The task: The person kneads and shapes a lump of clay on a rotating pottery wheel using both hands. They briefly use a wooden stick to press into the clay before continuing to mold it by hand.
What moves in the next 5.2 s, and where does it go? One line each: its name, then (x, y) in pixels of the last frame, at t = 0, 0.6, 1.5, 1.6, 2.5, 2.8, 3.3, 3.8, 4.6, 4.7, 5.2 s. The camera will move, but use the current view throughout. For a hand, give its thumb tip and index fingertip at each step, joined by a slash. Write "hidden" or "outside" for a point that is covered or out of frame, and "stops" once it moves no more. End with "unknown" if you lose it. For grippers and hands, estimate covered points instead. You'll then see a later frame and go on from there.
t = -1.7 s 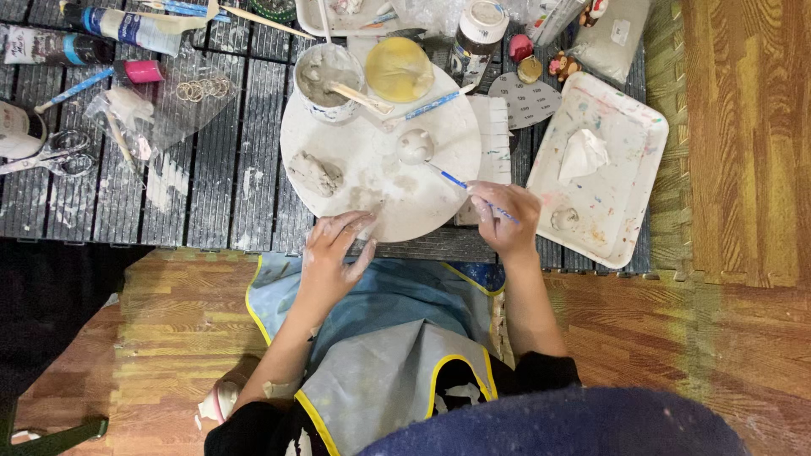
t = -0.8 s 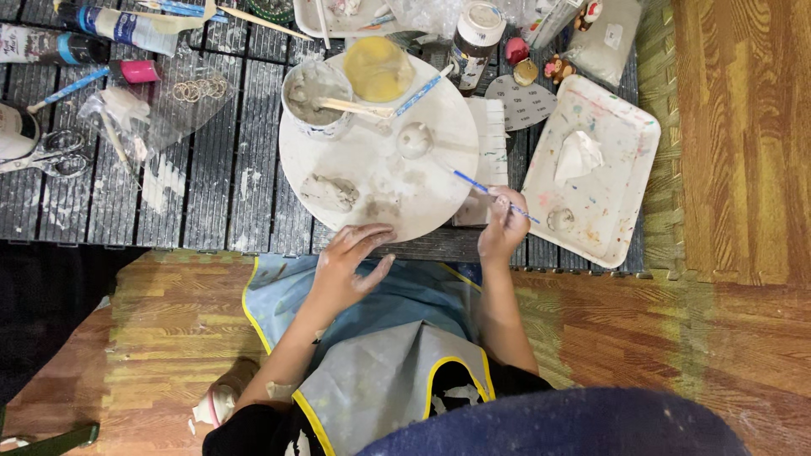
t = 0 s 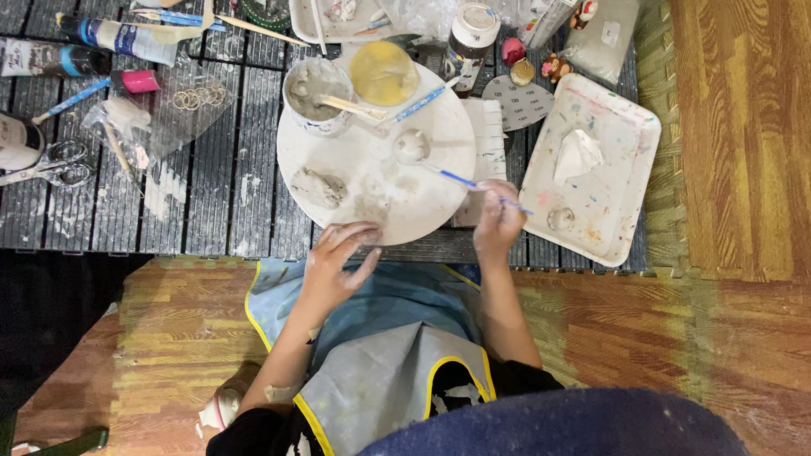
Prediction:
thin dark blue paintbrush: (476, 186) (497, 178) (500, 168) (481, 174) (483, 154) (493, 160) (481, 173) (538, 172) (443, 202) (446, 201) (428, 197)
rough lump of gray clay: (319, 187) (319, 187) (319, 187) (319, 187) (319, 187) (319, 187) (319, 187) (319, 187) (298, 160) (297, 161) (290, 150)
left hand: (377, 251)/(376, 233) (359, 236)/(357, 221) (338, 225)/(338, 215) (336, 225)/(336, 214) (316, 213)/(320, 202) (310, 209)/(315, 200) (309, 213)/(314, 204) (313, 234)/(322, 235) (331, 147)/(309, 129) (329, 147)/(309, 130) (325, 137)/(307, 113)
right hand: (489, 187)/(479, 184) (507, 181)/(498, 179) (520, 159)/(507, 161) (497, 165)/(486, 167) (499, 143)/(487, 149) (512, 154)/(500, 156) (495, 171)/(482, 171) (556, 172)/(544, 169) (467, 199)/(456, 198) (468, 198)/(457, 197) (453, 195)/(443, 188)

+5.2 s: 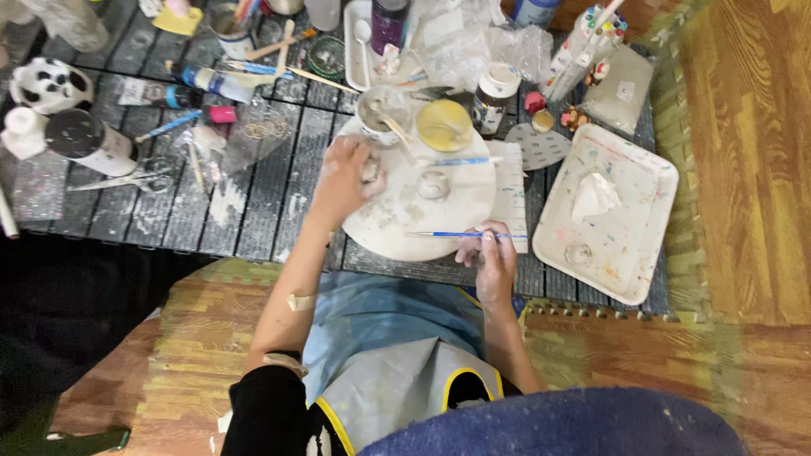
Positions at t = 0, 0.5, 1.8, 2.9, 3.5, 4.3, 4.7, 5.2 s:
thin dark blue paintbrush: (466, 234) (433, 235) (392, 203) (395, 207) (399, 212) (528, 85) outside hidden
rough lump of gray clay: (367, 168) (377, 205) (369, 234) (385, 222) (383, 229) (379, 228) (378, 219) (390, 231)
left hand: (383, 175)/(372, 155) (399, 192)/(392, 184) (361, 228)/(359, 198) (378, 244)/(375, 213) (367, 226)/(360, 203) (398, 237)/(375, 224) (402, 231)/(373, 211) (404, 238)/(393, 222)
right hand: (489, 234)/(480, 228) (444, 256)/(437, 249) (376, 211)/(373, 214) (407, 192)/(407, 180) (411, 212)/(413, 199) (553, 75)/(555, 78) outside (475, 173)/(472, 159)

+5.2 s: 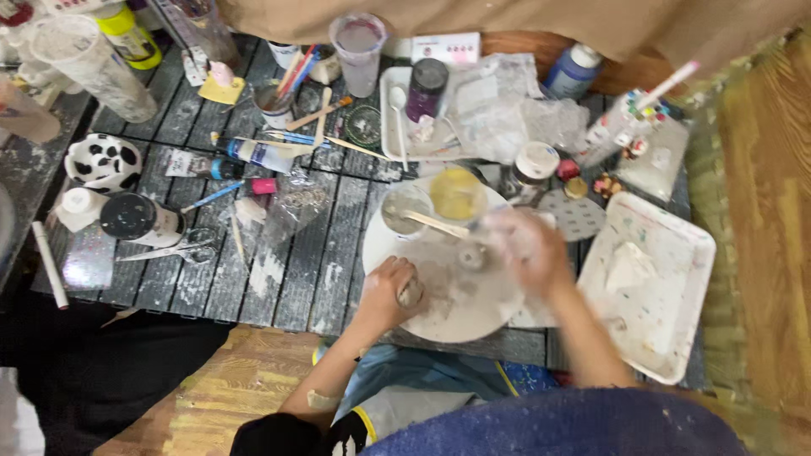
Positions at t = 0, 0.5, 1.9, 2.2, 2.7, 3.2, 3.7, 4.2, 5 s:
white round pottery wheel: (447, 260) (447, 260) (447, 260) (468, 241) (440, 233) stops
rough lump of gray clay: (409, 291) (410, 284) (420, 259) (412, 253) (412, 253) (418, 275) (489, 292) (458, 295) (447, 278)
left hand: (425, 295)/(414, 279) (428, 300)/(411, 261) (414, 272)/(414, 244) (417, 294)/(419, 279) (411, 275)/(396, 241) (427, 283)/(412, 253) (496, 360)/(487, 289) (458, 312)/(442, 268) (442, 286)/(431, 280)
right hand: (495, 237)/(492, 223) (425, 286)/(425, 263) (481, 268)/(483, 255) (510, 273)/(509, 255) (496, 281)/(485, 273) (455, 281)/(454, 267) (486, 277)/(489, 266) (484, 268)/(490, 271) (459, 279)/(460, 254)

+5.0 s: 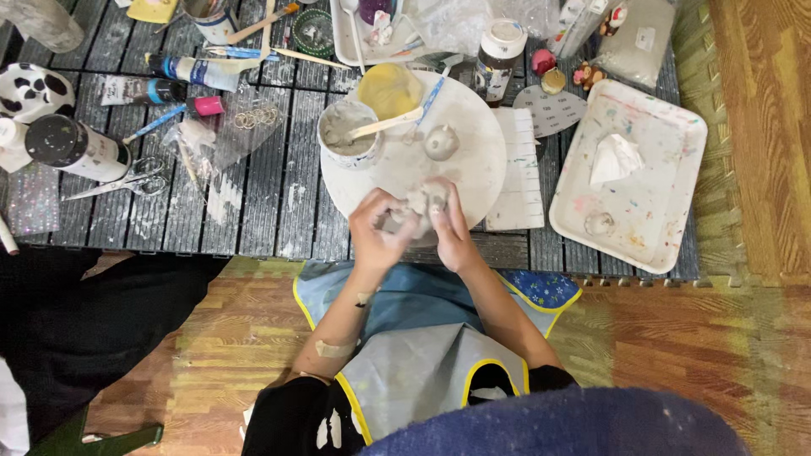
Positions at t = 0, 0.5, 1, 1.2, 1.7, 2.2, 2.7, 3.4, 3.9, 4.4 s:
rough lump of gray clay: (418, 206) (425, 202) (424, 207) (418, 197) (408, 213) (373, 208) (372, 206) (375, 210) (390, 200) (392, 207)
flat wooden stick: (387, 123) (387, 123) (387, 123) (387, 123) (387, 123) (361, 149) (372, 156) (393, 154) (430, 192) (438, 199)
left hand: (414, 215)/(401, 210) (428, 217)/(414, 192) (419, 211)/(417, 206) (410, 206)/(410, 193) (394, 224)/(390, 210) (368, 233)/(361, 205) (360, 224)/(353, 193) (361, 220)/(370, 189) (352, 191)/(389, 174) (358, 197)/(391, 181)
right hand: (433, 207)/(433, 180) (438, 211)/(433, 183) (437, 197)/(428, 183) (446, 200)/(439, 171) (423, 207)/(419, 183) (381, 127)/(371, 131) (399, 133)/(384, 148) (449, 141)/(425, 145) (492, 182)/(460, 186) (478, 186)/(464, 193)

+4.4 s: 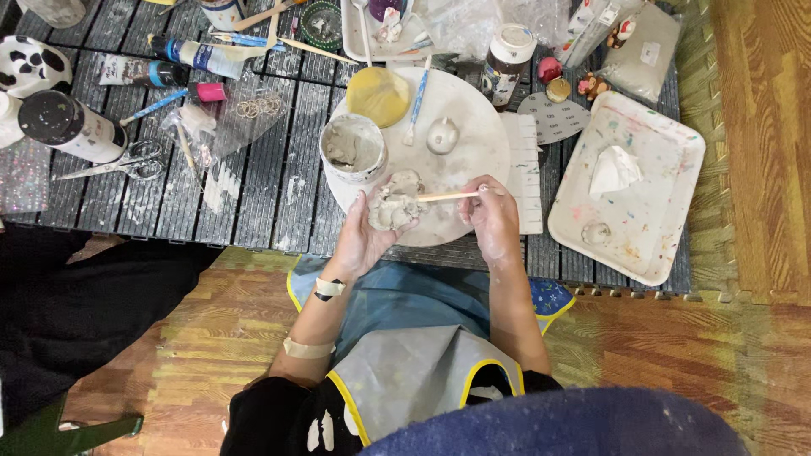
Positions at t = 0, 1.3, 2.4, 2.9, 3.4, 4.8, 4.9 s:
rough lump of gray clay: (395, 203) (404, 213) (403, 220) (389, 205) (396, 187) (426, 187) (427, 188)
flat wooden stick: (444, 196) (483, 200) (503, 168) (388, 125) stops
left hand: (361, 191)/(394, 176) (374, 198)/(403, 186) (374, 200)/(408, 196) (356, 191)/(390, 180) (353, 173)/(384, 156) (419, 198)/(411, 173) (417, 199)/(411, 174)
right hand: (483, 184)/(468, 191) (538, 179)/(524, 187) (568, 159)/(551, 162) (455, 121)/(470, 97) (385, 221)/(412, 152) (435, 196)/(432, 167) (434, 195)/(432, 166)

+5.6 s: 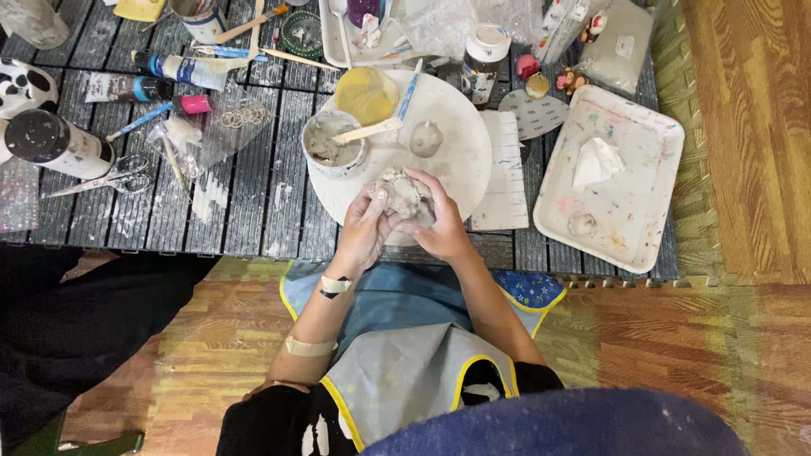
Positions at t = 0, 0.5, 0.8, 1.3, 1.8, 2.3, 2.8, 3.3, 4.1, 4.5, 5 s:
rough lump of gray clay: (402, 195) (405, 190) (396, 186) (401, 191) (411, 200) (406, 196) (402, 197) (405, 195) (413, 205) (408, 198) (439, 184)
left hand: (380, 192)/(392, 180) (393, 198)/(391, 170) (376, 192)/(383, 169) (400, 206)/(384, 176) (406, 211)/(394, 193) (383, 197)/(391, 176) (393, 202)/(395, 175) (412, 217)/(399, 177) (410, 216)/(407, 192) (401, 216)/(393, 172) (365, 201)/(375, 169)
right hand: (395, 222)/(408, 168) (427, 189)/(416, 168) (410, 208)/(410, 166) (406, 204)/(412, 169) (423, 191)/(422, 176) (442, 194)/(427, 178) (409, 216)/(404, 173) (409, 209)/(407, 174) (417, 206)/(413, 187) (427, 204)/(414, 175) (473, 175)/(448, 160)

